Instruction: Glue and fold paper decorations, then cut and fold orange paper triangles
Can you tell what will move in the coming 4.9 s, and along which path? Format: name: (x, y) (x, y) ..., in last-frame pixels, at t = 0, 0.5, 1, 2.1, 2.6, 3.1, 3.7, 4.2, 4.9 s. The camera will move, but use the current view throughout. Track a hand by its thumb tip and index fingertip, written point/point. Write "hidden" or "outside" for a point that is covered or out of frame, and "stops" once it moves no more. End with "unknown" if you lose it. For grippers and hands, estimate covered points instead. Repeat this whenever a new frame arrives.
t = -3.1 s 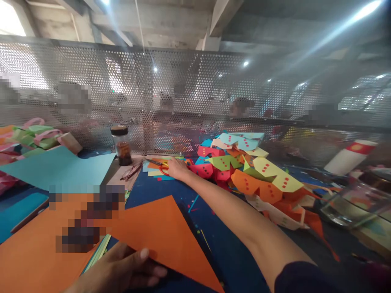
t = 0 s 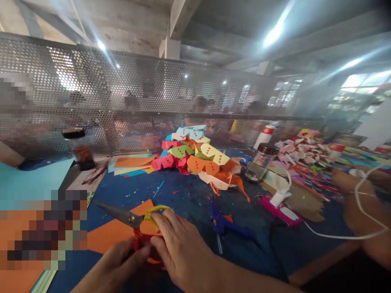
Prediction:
scissors with red and yellow handles: (136, 221) (145, 218) (150, 202) (188, 196) (186, 199) (186, 198) (186, 198) (195, 220) (194, 234)
folded orange paper triangle: (125, 231) (125, 231) (125, 231) (142, 238) (143, 236) (139, 233) (135, 231) (131, 220) (129, 225)
right hand: (156, 237)/(149, 216) (175, 215)/(161, 206) (164, 222)/(162, 224) (189, 192)/(189, 210) (187, 193)/(187, 210) (187, 191)/(185, 209) (184, 190)/(184, 206) (188, 217)/(201, 228) (186, 231)/(205, 241)

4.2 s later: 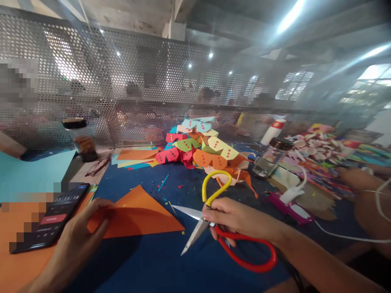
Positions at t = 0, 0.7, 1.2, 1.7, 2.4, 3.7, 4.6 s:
scissors with red and yellow handles: (205, 218) (204, 232) (204, 234) (201, 236) (199, 241) (199, 246) (203, 248)
folded orange paper triangle: (137, 215) (135, 220) (135, 223) (133, 226) stops
left hand: (111, 213)/(111, 206) (113, 209)/(112, 201) (120, 214)/(120, 193) (139, 245)/(150, 215) (139, 240)/(150, 216) (138, 245)/(155, 227) (149, 253)/(168, 232)
right hand: (198, 215)/(211, 226) (196, 230)/(216, 240) (198, 234)/(214, 240) (197, 233)/(208, 245) (194, 238)/(203, 250) (196, 244)/(206, 254) (199, 246)/(208, 257)

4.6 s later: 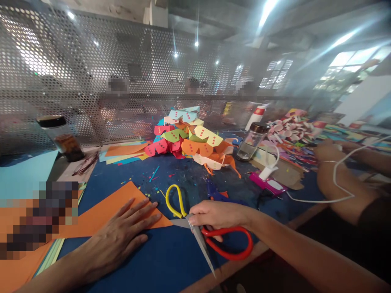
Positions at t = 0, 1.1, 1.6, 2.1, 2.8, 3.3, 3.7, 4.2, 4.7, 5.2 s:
scissors with red and yellow handles: (192, 224) (188, 224) (186, 223) (183, 224) (181, 221) (180, 220) (179, 222) (180, 223) stops
folded orange paper triangle: (126, 212) (125, 212) (125, 211) (126, 212) (128, 214) (128, 213) (127, 214) (129, 216) (130, 216) (132, 218)
left hand: (145, 235)/(160, 215) (146, 239)/(161, 216) (136, 223)/(150, 205) (136, 223)/(149, 206) (133, 215)/(145, 198) (133, 215)/(145, 198) (133, 215)/(145, 199) (133, 218)/(143, 196) (132, 217)/(142, 196) (136, 219)/(145, 197)
right hand: (189, 223)/(198, 231) (185, 223)/(195, 231) (184, 222)/(193, 230) (182, 223)/(189, 233) (179, 220)/(188, 230) (177, 222)/(184, 232) (175, 223)/(184, 233) (176, 223)/(186, 230) (174, 225)/(185, 233) (176, 225)/(184, 236)

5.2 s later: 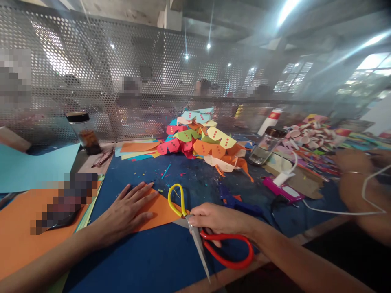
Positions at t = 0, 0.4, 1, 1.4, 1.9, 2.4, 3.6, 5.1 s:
scissors with red and yellow handles: (191, 223) (188, 224) (185, 225) (181, 224) (176, 226) (178, 224) (170, 226) (162, 229)
left hand: (149, 213)/(158, 194) (144, 210)/(154, 193) (146, 209)/(154, 192) (143, 208)/(152, 190) (143, 209)/(152, 190) (147, 208)/(155, 190) (146, 207)/(155, 191) (135, 212)/(145, 193)
right hand: (188, 223)/(196, 233) (186, 224)/(194, 234) (182, 224)/(192, 236) (178, 222)/(189, 234) (174, 226)/(184, 237) (176, 223)/(187, 234) (168, 226)/(176, 237) (160, 230)/(169, 240)

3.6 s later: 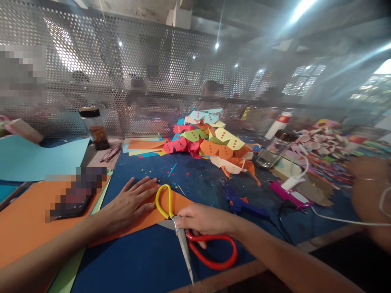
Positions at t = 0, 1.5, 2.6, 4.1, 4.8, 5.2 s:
scissors with red and yellow handles: (178, 224) (170, 226) (165, 226) (162, 222) (169, 221) (165, 221)
folded orange paper triangle: (152, 209) (147, 208) (148, 207) (149, 203) (152, 201) (152, 200)
left hand: (153, 203)/(161, 188) (143, 208)/(152, 190) (142, 207)/(150, 191) stops
right hand: (175, 223)/(184, 234) (167, 227)/(177, 237) (163, 227)/(173, 236) (160, 224)/(170, 233) (166, 220)/(175, 231) (162, 221)/(171, 232)

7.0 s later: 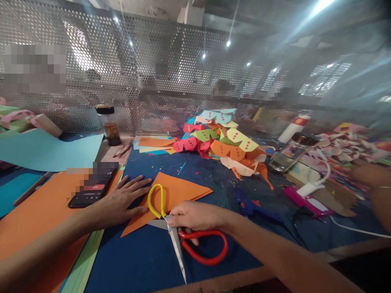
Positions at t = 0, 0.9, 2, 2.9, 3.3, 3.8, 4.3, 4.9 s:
left hand: (146, 209)/(155, 187) (147, 210)/(154, 187) (142, 212)/(148, 186) (142, 227)/(151, 188) (142, 227)/(143, 211) (136, 230)/(146, 212) (135, 233)/(145, 211) (133, 235)/(144, 211)

